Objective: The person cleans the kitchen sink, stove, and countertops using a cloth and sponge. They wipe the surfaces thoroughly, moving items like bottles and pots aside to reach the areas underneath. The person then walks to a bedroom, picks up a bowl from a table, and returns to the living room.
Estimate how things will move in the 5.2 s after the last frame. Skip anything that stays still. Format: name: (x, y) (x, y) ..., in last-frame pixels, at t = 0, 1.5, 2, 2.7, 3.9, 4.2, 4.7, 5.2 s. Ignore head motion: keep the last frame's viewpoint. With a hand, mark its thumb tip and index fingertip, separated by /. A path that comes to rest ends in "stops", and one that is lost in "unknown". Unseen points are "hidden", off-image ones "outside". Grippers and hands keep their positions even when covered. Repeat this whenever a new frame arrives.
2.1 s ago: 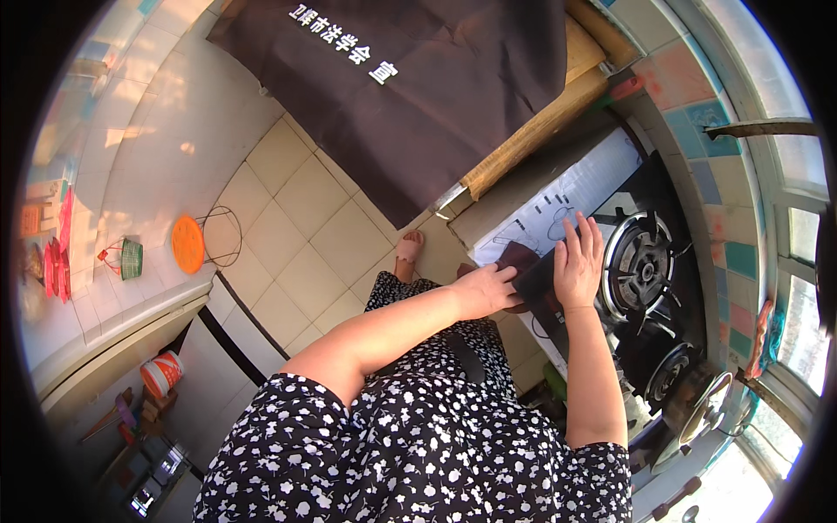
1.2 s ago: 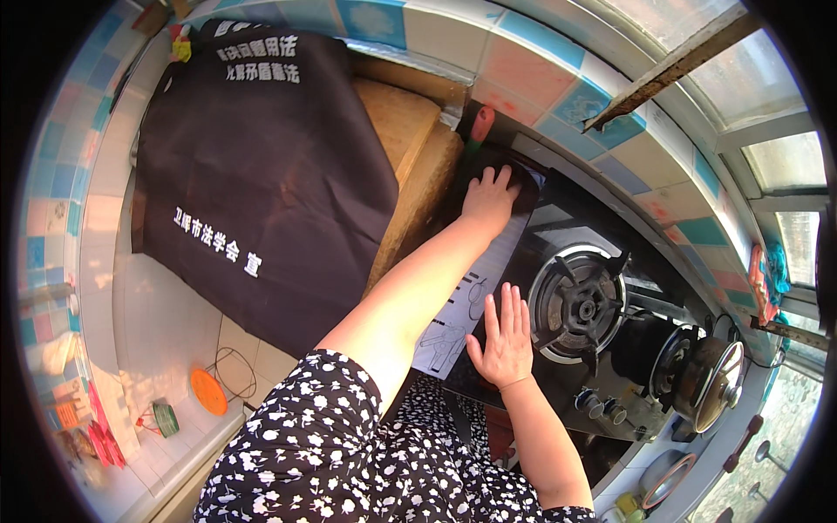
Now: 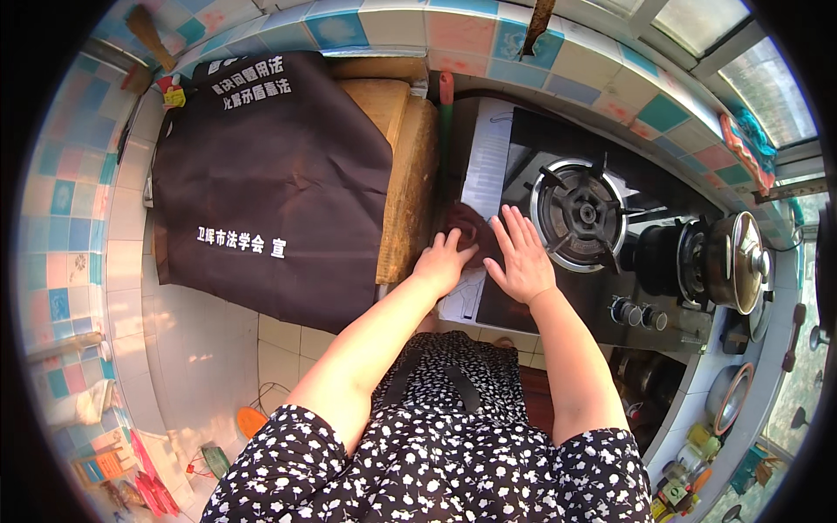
dark brown cloth: (464, 231) (632, 328) (586, 323) (510, 278) (679, 186) (673, 184) (644, 254) (645, 255)
left hand: (460, 262)/(475, 245) (627, 361)/(640, 337) (562, 357)/(587, 332) (506, 310)/(520, 277) (666, 177)/(689, 178) (666, 200)/(685, 203) (637, 283)/(652, 287) (637, 264)/(644, 267)

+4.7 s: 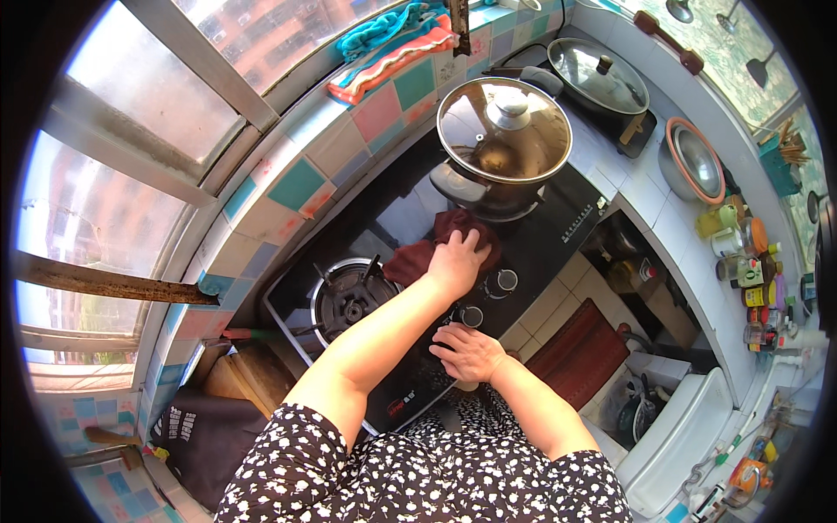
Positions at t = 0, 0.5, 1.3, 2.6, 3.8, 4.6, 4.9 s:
dark brown cloth: (447, 245) (442, 250) (565, 192) (590, 428) (678, 516) (686, 496) (693, 508)
left hand: (469, 269)/(487, 249) (443, 268)/(460, 251) (568, 210)/(582, 191) (607, 388)/(608, 407) (687, 508)/(678, 520) (689, 483)/(683, 490) (697, 500)/(689, 506)
right hand: (447, 363)/(435, 348) (500, 379)/(494, 370) (624, 409)/(625, 399) (575, 457)/(585, 447) (683, 511)/(674, 517) (693, 503)/(690, 508) (700, 511)/(693, 516)

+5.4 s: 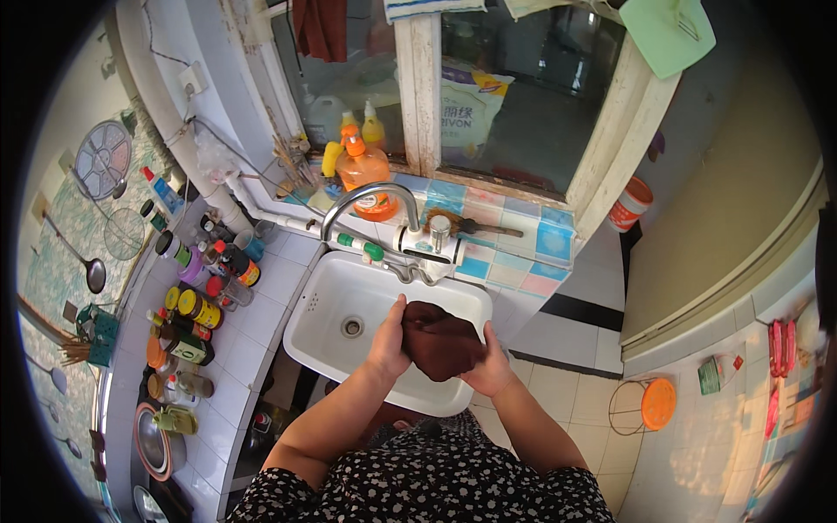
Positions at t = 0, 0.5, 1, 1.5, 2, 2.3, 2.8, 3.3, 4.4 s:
dark brown cloth: (441, 341) (454, 327) (487, 332) (484, 399) (597, 418) (659, 448) (676, 407) (656, 296) (647, 174)
left hand: (405, 297)/(431, 305) (443, 355)/(445, 326) (412, 350)/(436, 340) (460, 342)/(485, 353) (601, 386)/(604, 401) (661, 449)/(658, 452) (670, 374)/(669, 384) (663, 288)/(660, 287) (648, 162)/(643, 165)
right hand: (472, 331)/(448, 328) (486, 298)/(465, 295) (573, 312)/(544, 288) (533, 405)/(532, 383) (596, 445)/(604, 429) (657, 454)/(668, 451) (702, 420)/(699, 411) (669, 281)/(665, 282) (648, 167)/(646, 168)

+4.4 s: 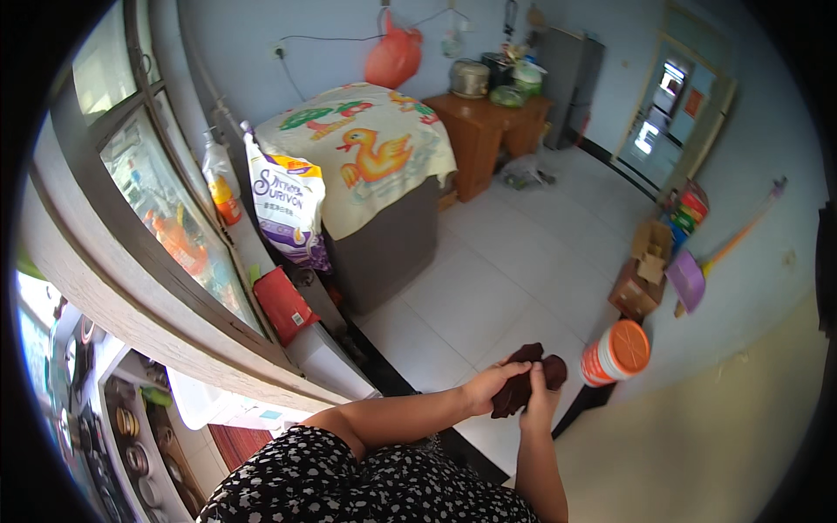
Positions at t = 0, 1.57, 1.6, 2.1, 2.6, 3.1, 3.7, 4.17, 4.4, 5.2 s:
dark brown cloth: (523, 377) (618, 175) (618, 174) (603, 150) (625, 145) (637, 139) (634, 128) (652, 125) stops
left hand: (528, 362)/(536, 355) (614, 168)/(612, 174) (619, 171)/(616, 176) (602, 133)/(603, 139) (621, 139)/(625, 145) (631, 134)/(634, 139) (631, 124)/(634, 128) (645, 126)/(652, 133) (648, 118)/(652, 123) (651, 121)/(653, 124)
right hand: (538, 366)/(543, 362) (619, 167)/(614, 168) (622, 167)/(617, 168) (611, 149)/(612, 154) (631, 136)/(633, 140) (636, 132)/(638, 134) (637, 120)/(638, 122) (655, 116)/(656, 117) stops

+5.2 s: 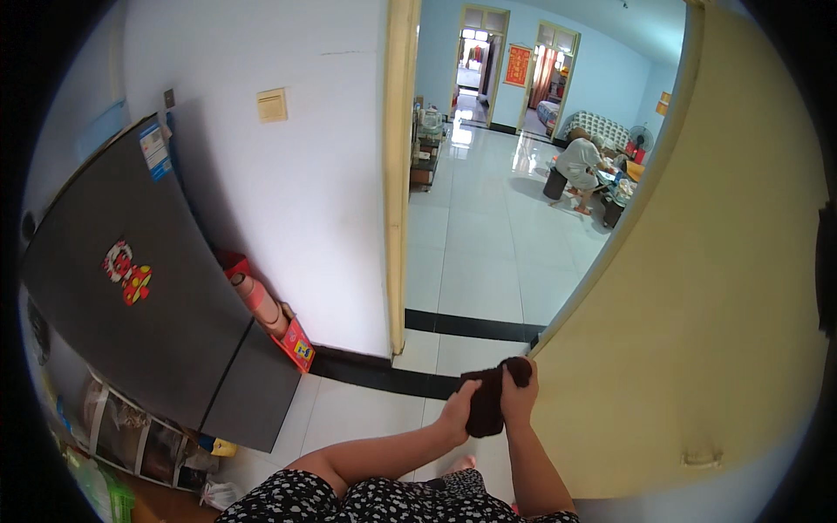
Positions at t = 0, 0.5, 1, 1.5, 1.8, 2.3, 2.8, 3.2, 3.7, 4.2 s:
dark brown cloth: (489, 396) (521, 294) (519, 228) (513, 194) (526, 182) (525, 159) (515, 140) (519, 134) (515, 127) (499, 109)
left hand: (476, 381)/(489, 383) (511, 271)/(519, 279) (514, 216)/(522, 220) (508, 187)/(515, 191) (524, 172)/(527, 178) (519, 144)/(528, 152) (511, 139)/(517, 140) (514, 131)/(519, 132) (512, 118)/(516, 122) (495, 109)/(498, 108)
right hand: (504, 365)/(517, 353) (531, 283)/(534, 280) (524, 208)/(528, 214) (512, 181)/(517, 184) (530, 169)/(532, 174) (531, 154)/(524, 160) (515, 133)/(518, 133) (518, 128)/(520, 128) (518, 126)/(516, 130) (497, 107)/(499, 105)

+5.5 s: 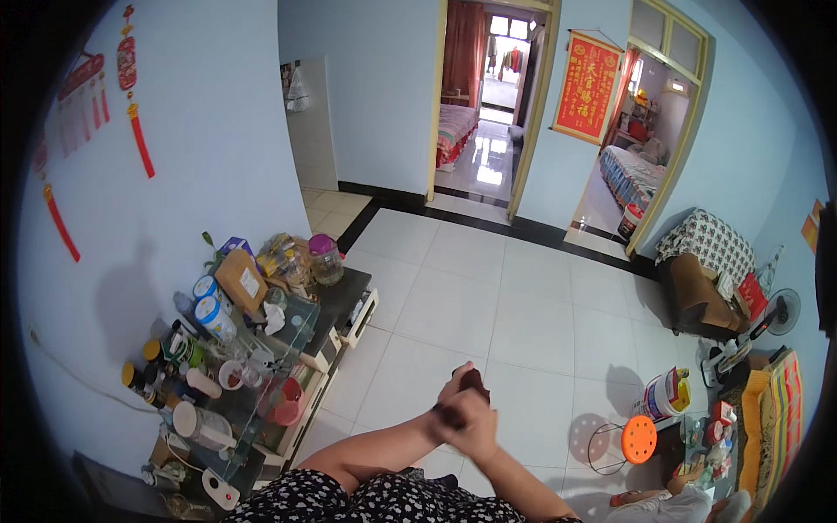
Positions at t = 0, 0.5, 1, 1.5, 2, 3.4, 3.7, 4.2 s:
dark brown cloth: (466, 396) (475, 306) (490, 222) (480, 180) (486, 152) (491, 121) (494, 113) (490, 105)
left hand: (472, 365)/(471, 387) (472, 300)/(488, 302) (480, 215)/(488, 218) (478, 175)/(488, 177) (482, 151)/(490, 155) (486, 121)/(491, 124) (490, 117)/(495, 117) (489, 106)/(492, 106)
right hand: (437, 420)/(446, 406) (474, 280)/(482, 272) (479, 224)/(485, 215) (479, 167)/(484, 166) (490, 142)/(494, 142) (491, 115)/(494, 115) (491, 106)/(494, 105) (488, 102)/(490, 101)

